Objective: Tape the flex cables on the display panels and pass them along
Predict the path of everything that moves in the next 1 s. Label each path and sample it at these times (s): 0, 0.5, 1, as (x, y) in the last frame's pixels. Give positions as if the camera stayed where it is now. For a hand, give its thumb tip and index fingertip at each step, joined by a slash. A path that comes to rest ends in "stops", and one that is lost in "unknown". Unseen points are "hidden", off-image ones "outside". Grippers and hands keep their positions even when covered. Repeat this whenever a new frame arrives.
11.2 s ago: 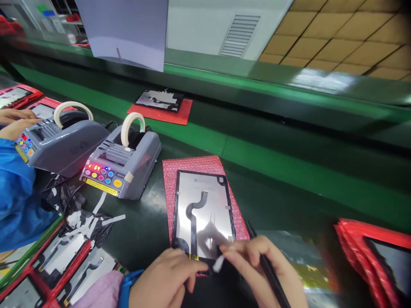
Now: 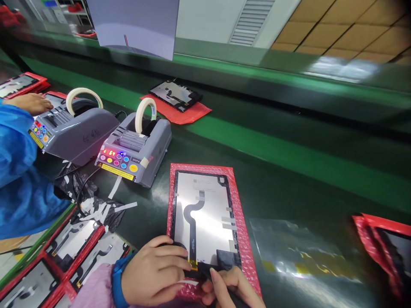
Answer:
left hand: (182, 285)/(188, 289) outside unknown

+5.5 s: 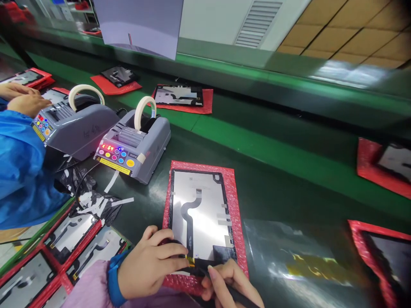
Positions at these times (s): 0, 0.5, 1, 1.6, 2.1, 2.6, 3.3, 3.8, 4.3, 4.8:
black tweezers: hidden hidden (233, 233) (198, 206) (286, 228) (389, 199) (329, 202) (304, 200) (276, 197) (312, 297)
display panel with flex cable: (201, 221) (202, 224) (201, 224) (201, 226) (200, 212) (223, 96) (202, 92) stops
red bubble wrap sleeve: (234, 214) (235, 217) (232, 198) (231, 197) (234, 211) (268, 105) (235, 105) stops
display panel with flex cable: (396, 161) (396, 161) (396, 161) (396, 161) (396, 161) (396, 161) (396, 161) (335, 137) (296, 163) (205, 209)
red bubble wrap sleeve: (372, 167) (372, 167) (372, 167) (372, 167) (372, 167) (372, 167) outside (243, 207) (226, 211) (201, 221)
left hand: (172, 261)/(190, 266) (203, 301)/(217, 293) (190, 295)/(210, 301) (170, 235)/(185, 227) (192, 255)/(212, 230) (287, 109)/(277, 105) (322, 155)/(314, 154) (218, 206)/(214, 195) (207, 202)/(208, 194) (198, 211)/(191, 196)

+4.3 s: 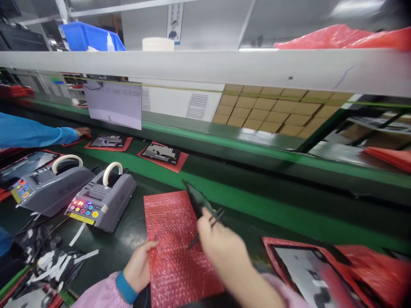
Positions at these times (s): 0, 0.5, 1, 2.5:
black tweezers: (205, 229) outside outside hidden
display panel with flex cable: (200, 204) (163, 250) (155, 241) (160, 243)
red bubble wrap sleeve: (177, 248) (161, 263) (150, 250) (158, 249)
left hand: (163, 242)/(166, 236) (154, 252)/(153, 239) (57, 225)/(88, 240) (136, 301)/(142, 278)
right hand: (204, 228)/(198, 230) (225, 304)/(208, 282) (266, 303)/outside unknown

